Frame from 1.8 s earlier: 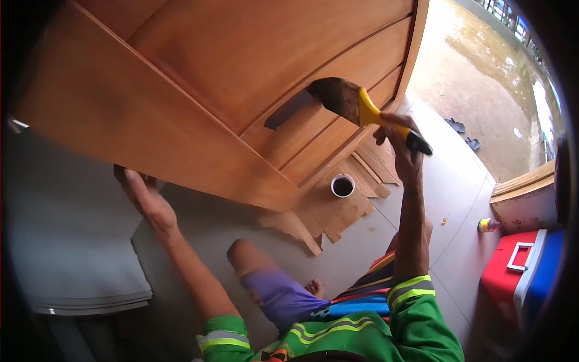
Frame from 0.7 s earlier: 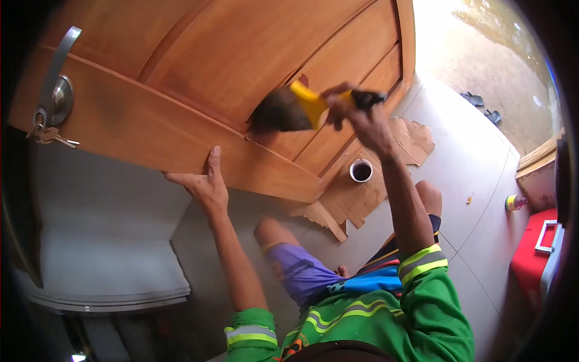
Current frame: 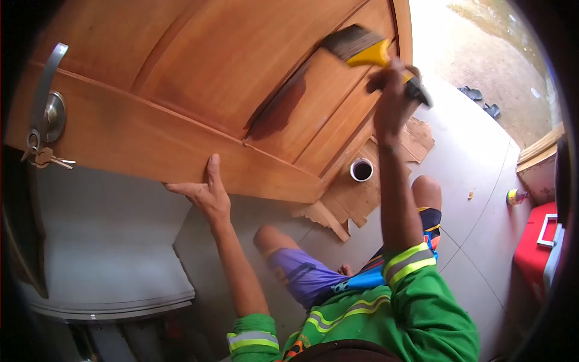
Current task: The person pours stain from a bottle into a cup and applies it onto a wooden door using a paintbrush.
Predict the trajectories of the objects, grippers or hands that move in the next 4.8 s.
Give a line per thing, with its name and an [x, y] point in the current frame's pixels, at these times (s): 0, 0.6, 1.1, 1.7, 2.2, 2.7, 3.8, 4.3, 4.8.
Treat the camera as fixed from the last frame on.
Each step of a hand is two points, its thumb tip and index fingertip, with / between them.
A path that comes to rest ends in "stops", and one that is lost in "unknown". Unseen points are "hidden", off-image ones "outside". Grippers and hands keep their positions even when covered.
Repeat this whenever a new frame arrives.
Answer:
yellow-handled paintbrush: [376, 55] [363, 59] [369, 44] [287, 129] [274, 132] [294, 126] [291, 127] [302, 126] [360, 85]
right hand: [384, 64]/[380, 70] [377, 61]/[374, 70] [387, 41]/[383, 48] [313, 142]/[307, 131] [297, 137]/[290, 127] [317, 141]/[311, 129] [310, 118]/[309, 120] [331, 107]/[321, 116] [378, 96]/[372, 92]

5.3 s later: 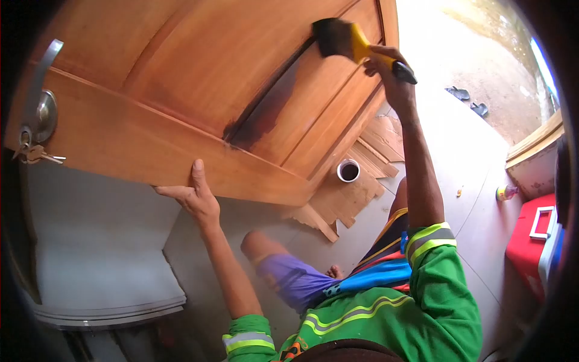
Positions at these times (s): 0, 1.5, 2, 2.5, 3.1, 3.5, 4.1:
yellow-handled paintbrush: [360, 46] [373, 160] [373, 167] [349, 167] [343, 173] [340, 173] [344, 170]
left hand: [195, 160]/[155, 169] [327, 207]/[319, 199] [355, 185]/[334, 163] [357, 175]/[344, 158] [357, 181]/[346, 160] [355, 177]/[341, 158] [348, 181]/[331, 165]
right hand: [372, 63]/[369, 53] [379, 161]/[380, 161] [380, 163]/[380, 164] [357, 168]/[358, 164] [347, 175]/[350, 173] [343, 177]/[345, 174] [348, 163]/[351, 164]

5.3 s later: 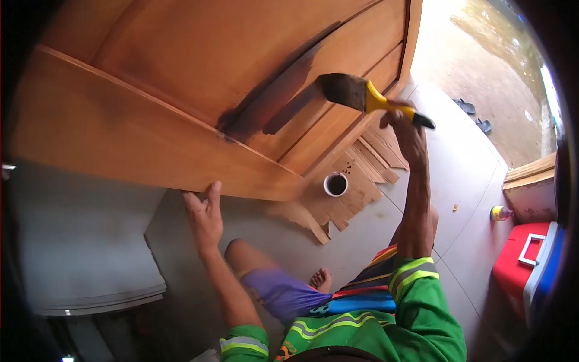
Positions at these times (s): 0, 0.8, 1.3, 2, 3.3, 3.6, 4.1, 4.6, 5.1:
yellow-handled paintbrush: [375, 100] [298, 156] [370, 57] [328, 97] [399, 149] [354, 107] [287, 154] [279, 184] [314, 182]
right hand: [392, 115]/[383, 105] [323, 182]/[323, 176] [372, 100]/[374, 84] [348, 132]/[344, 115] [431, 170]/[419, 154] [391, 119]/[381, 109] [320, 187]/[311, 176] [302, 214]/[296, 202] [320, 209]/[322, 197]

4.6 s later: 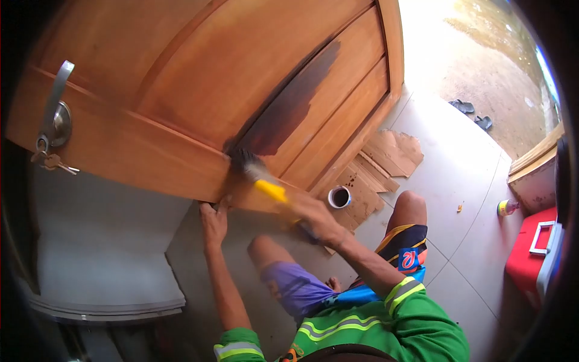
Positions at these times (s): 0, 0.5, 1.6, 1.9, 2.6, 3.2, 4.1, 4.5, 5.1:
yellow-handled paintbrush: [271, 190] [302, 189] [383, 112] [378, 157] [365, 183] [375, 162] [376, 167] [382, 168] [371, 177]
left hand: [226, 194]/[215, 191] [227, 194]/[218, 191] [228, 199]/[213, 191] [229, 194]/[216, 189] [233, 194]/[217, 187] [247, 208]/[236, 204] [436, 321]/[433, 340] [411, 334]/[402, 346] [325, 328]/[328, 355]
right hand: [290, 213]/[284, 204] [310, 212]/[309, 201] [397, 126]/[391, 118] [379, 165]/[379, 158] [371, 173]/[379, 172] [376, 175]/[369, 170] [374, 182]/[367, 178] [373, 183]/[370, 178] [365, 186]/[366, 180]

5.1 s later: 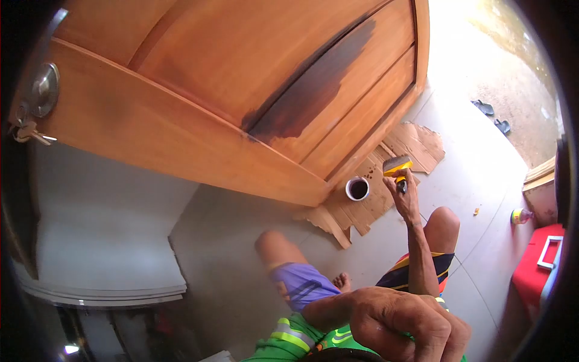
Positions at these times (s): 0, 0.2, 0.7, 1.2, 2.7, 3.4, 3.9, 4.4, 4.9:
yellow-handled paintbrush: [399, 170] [397, 170] [384, 164] [332, 181] [283, 141] [390, 152] [474, 173] hidden hidden
left hand: outside [381, 337]/[387, 357] [332, 212]/[333, 207] [322, 215]/[322, 210] [277, 195]/[262, 185] [277, 196]/[269, 185] [290, 215]/[285, 211] [285, 299]/[299, 275] [200, 310]/[213, 312]
right hand: [392, 180]/[394, 173] [396, 176]/[399, 172] [394, 183]/[394, 175] [344, 203]/[343, 196] [309, 175]/[304, 161] [409, 172]/[404, 160] [474, 197]/[467, 192] unknown

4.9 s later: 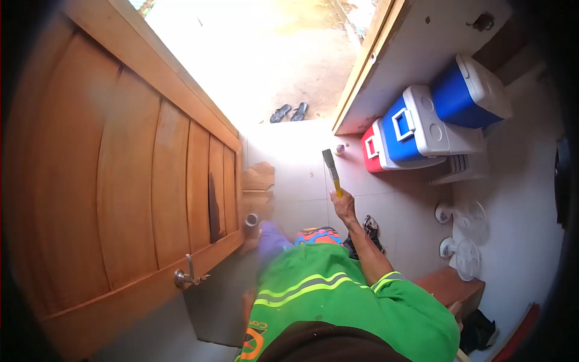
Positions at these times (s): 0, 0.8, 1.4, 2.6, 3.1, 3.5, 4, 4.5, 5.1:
yellow-handled paintbrush: [337, 185] [339, 167] [327, 98] [313, 44] [328, 82] [312, 140] [311, 158] [317, 180] [317, 203]
left hand: [250, 283]/[253, 284] [218, 157]/[224, 161] [219, 137]/[222, 142] [242, 96]/[243, 103] [241, 67]/[240, 72] [248, 68]/[246, 74] [299, 47]/[296, 53] [306, 84]/[304, 88] [307, 87]/[304, 89]
right hand: [331, 190]/[334, 197] [332, 173]/[339, 180] [321, 102]/[326, 107] [309, 45]/[313, 51] [323, 84]/[326, 88] [305, 134]/[303, 144] [303, 150]/[301, 158] [312, 172]/[307, 179] [315, 194]/[307, 198]

